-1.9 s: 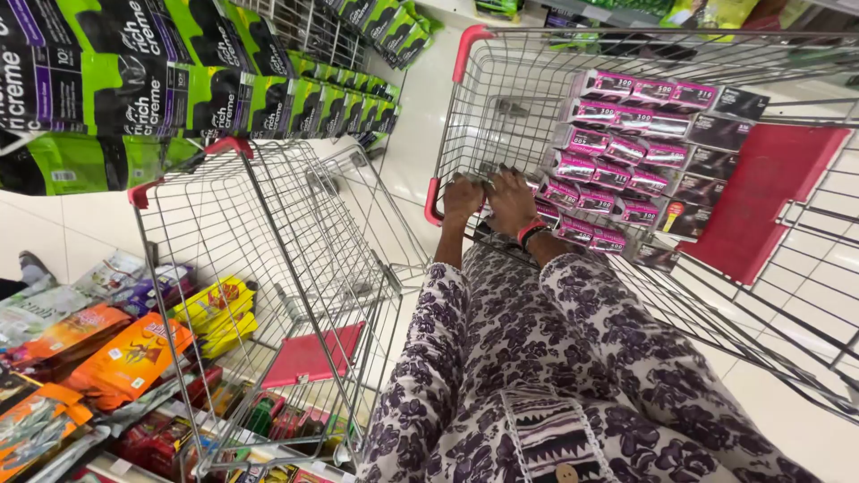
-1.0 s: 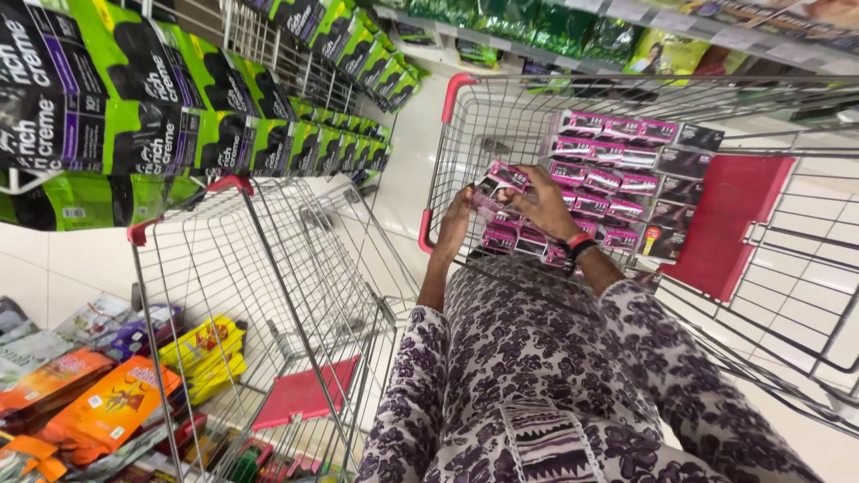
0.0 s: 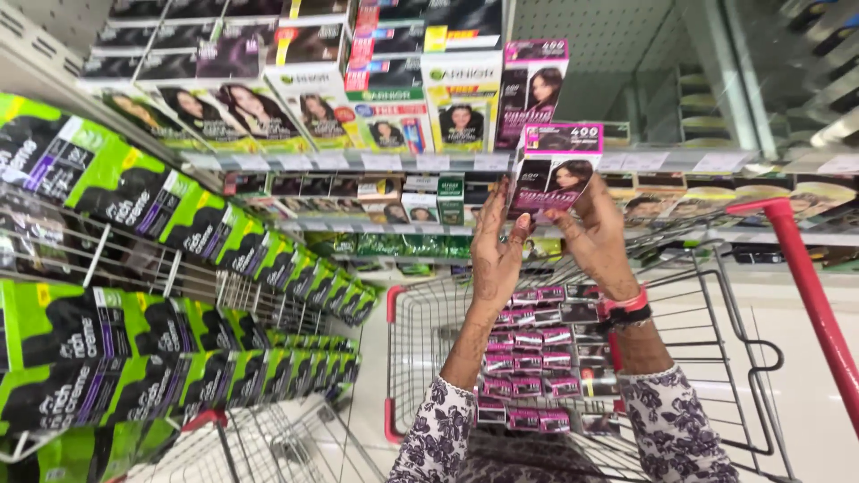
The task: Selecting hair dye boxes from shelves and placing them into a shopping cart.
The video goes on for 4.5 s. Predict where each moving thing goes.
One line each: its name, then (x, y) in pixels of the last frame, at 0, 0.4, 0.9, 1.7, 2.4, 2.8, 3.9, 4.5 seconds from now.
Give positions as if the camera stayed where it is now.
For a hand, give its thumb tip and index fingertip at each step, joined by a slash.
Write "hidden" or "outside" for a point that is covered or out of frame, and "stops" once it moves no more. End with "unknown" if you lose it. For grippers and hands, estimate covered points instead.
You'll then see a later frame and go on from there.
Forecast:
pink Casting 400 hair dye box: (554, 172) (643, 50) (549, 29) (522, 22) hidden hidden hidden hidden
pink Casting 500 hair dye box: hidden hidden (458, 390) (458, 390) (458, 390) (464, 393) (496, 339) (563, 292)
left hand: (528, 219)/(505, 184) (509, 229)/(494, 201) (452, 297)/(447, 283) (385, 361)/(370, 350) (397, 397)/(385, 395) (400, 398)/(388, 397) (398, 396)/(387, 393) (390, 393)/(380, 393)
right hand: (549, 213)/(564, 177) (608, 97)/(664, 47) (535, 88)/(558, 39) (567, 67)/(533, 59) (469, 392)/(462, 370) (476, 406)/(468, 381) (513, 325)/(505, 321) (612, 282)/(559, 269)

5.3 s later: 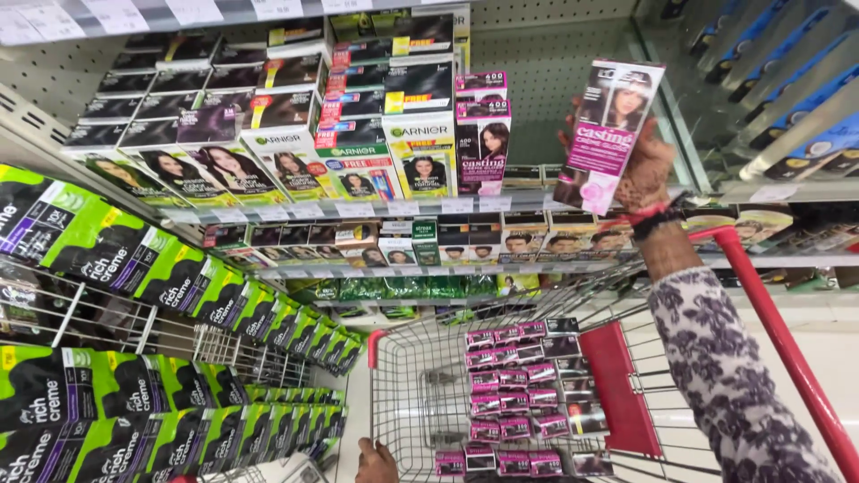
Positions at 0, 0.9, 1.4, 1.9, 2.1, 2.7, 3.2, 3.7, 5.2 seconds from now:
pink Casting 500 hair dye box: (608, 137) (539, 133) (540, 129) (527, 90) (522, 90) (533, 150) (534, 154) hidden hidden
pink Casting 300 hair dye box: (450, 463) (450, 463) (450, 463) (450, 463) (450, 463) (450, 463) (450, 463) (450, 463) (463, 416)
right hand: (659, 112)/(603, 86) (564, 125)/(541, 110) (546, 163)/(542, 124) (529, 124)/(535, 80) (522, 125)/(525, 83) (542, 184)/(532, 140) (539, 205)/(559, 142) (488, 379)/(483, 362) (471, 404)/(471, 390)

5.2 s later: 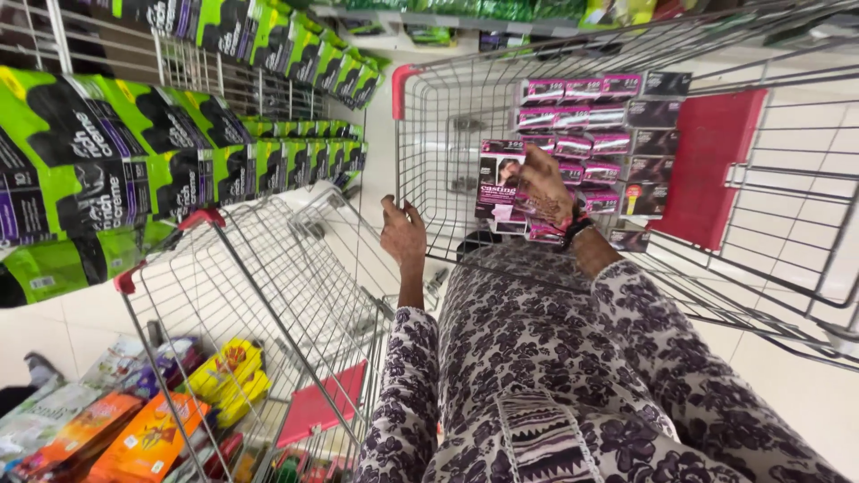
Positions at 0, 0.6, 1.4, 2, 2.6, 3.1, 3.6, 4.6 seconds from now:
pink Casting 300 hair dye box: (502, 182) (645, 33) outside outside outside stops
pink Casting 500 hair dye box: (515, 194) (515, 194) (515, 194) (515, 194) (515, 194) (515, 194) (518, 190) (532, 184)
right hand: (511, 167)/(512, 149) (712, 15)/outside unknown

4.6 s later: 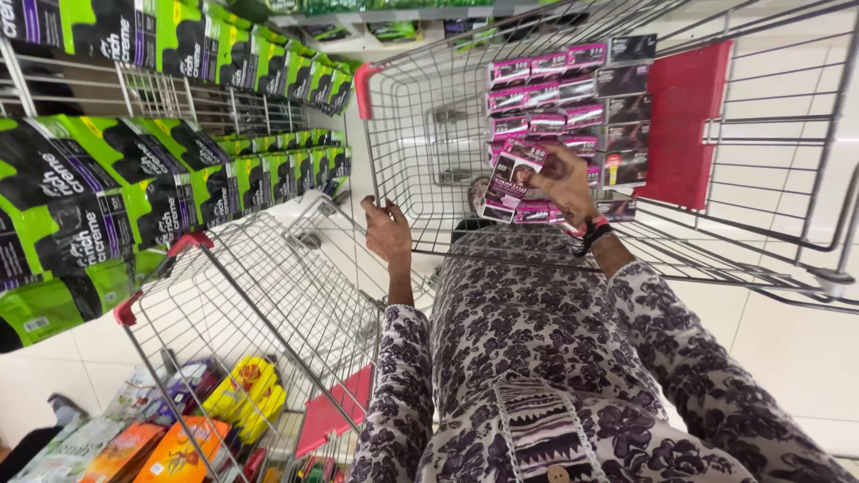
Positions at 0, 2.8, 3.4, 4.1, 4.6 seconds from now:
pink Casting 300 hair dye box: (507, 127) (507, 127) (507, 127) (507, 127) (500, 145)
left hand: (389, 204)/(370, 198) (374, 193)/(354, 188) (379, 198)/(359, 194) stops
right hand: (521, 176)/(532, 147) outside unknown

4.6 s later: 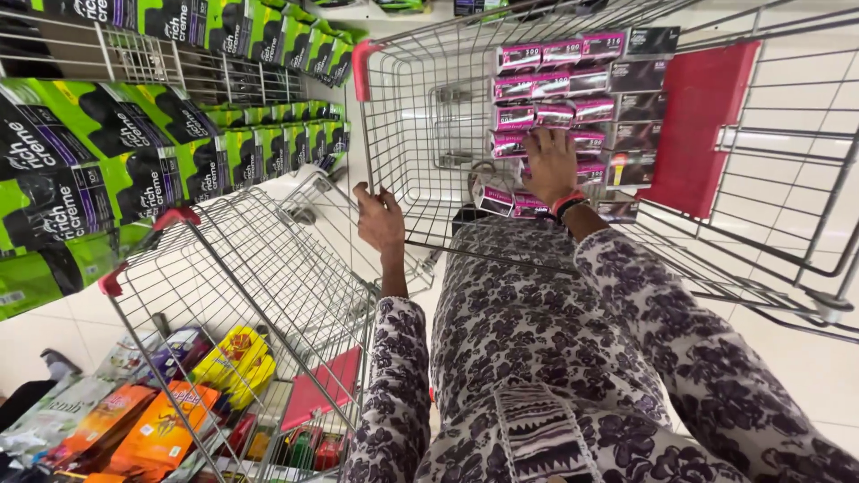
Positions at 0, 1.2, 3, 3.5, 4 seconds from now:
pink Casting 300 hair dye box: (509, 145) (553, 131) hidden hidden hidden
right hand: (524, 176)/(526, 139) (575, 120)/(574, 108) unknown

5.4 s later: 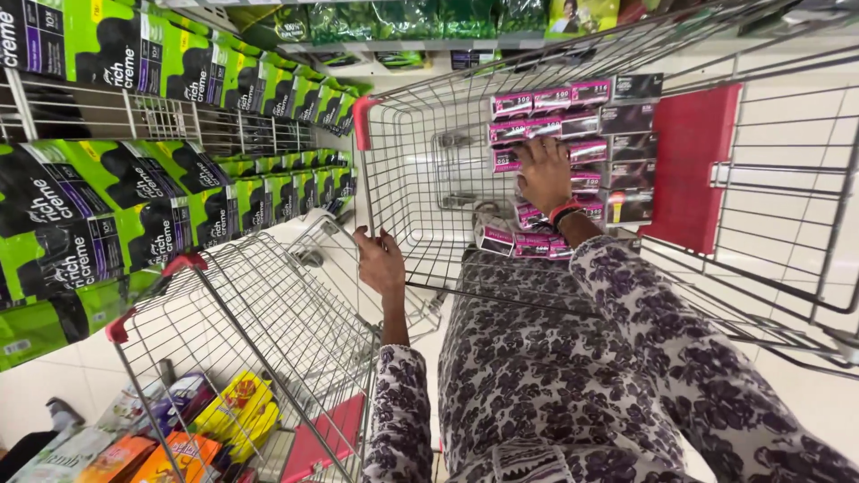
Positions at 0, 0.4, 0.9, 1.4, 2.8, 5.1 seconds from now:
pink Casting 400 hair dye box: (507, 160) (510, 168) (503, 178) (569, 151) hidden hidden
right hand: (522, 175)/(515, 149) (523, 171)/(515, 148) (501, 192)/(516, 151) (595, 122)/(554, 118) outside unknown

